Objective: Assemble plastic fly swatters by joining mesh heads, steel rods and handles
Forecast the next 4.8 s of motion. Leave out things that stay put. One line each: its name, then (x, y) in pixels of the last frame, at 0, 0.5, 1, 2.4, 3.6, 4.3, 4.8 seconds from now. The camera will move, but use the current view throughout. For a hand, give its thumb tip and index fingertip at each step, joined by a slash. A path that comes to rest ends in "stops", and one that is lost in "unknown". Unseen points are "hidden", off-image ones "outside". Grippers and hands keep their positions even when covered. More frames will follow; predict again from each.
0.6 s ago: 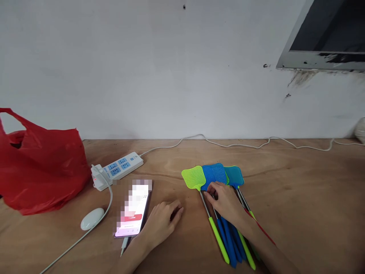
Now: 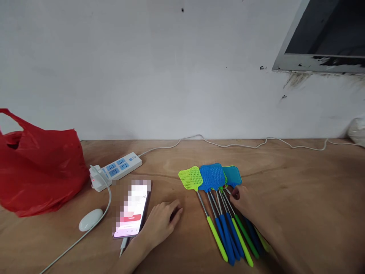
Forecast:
red fly swatter: (240, 206) (238, 204) (240, 195) (198, 201) (205, 190) (202, 198) (202, 197)
left hand: (180, 209)/(178, 217) (180, 210)/(178, 217) (180, 210)/(178, 218) (192, 212)/(181, 226) (179, 205)/(176, 214) (182, 211)/(182, 215) (186, 212)/(183, 220)
right hand: (233, 195)/(234, 198) (232, 193)/(235, 197) (233, 179)/(236, 186) (201, 194)/(200, 197) (220, 177)/(217, 183) (207, 191)/(200, 198) (205, 191)/(198, 196)

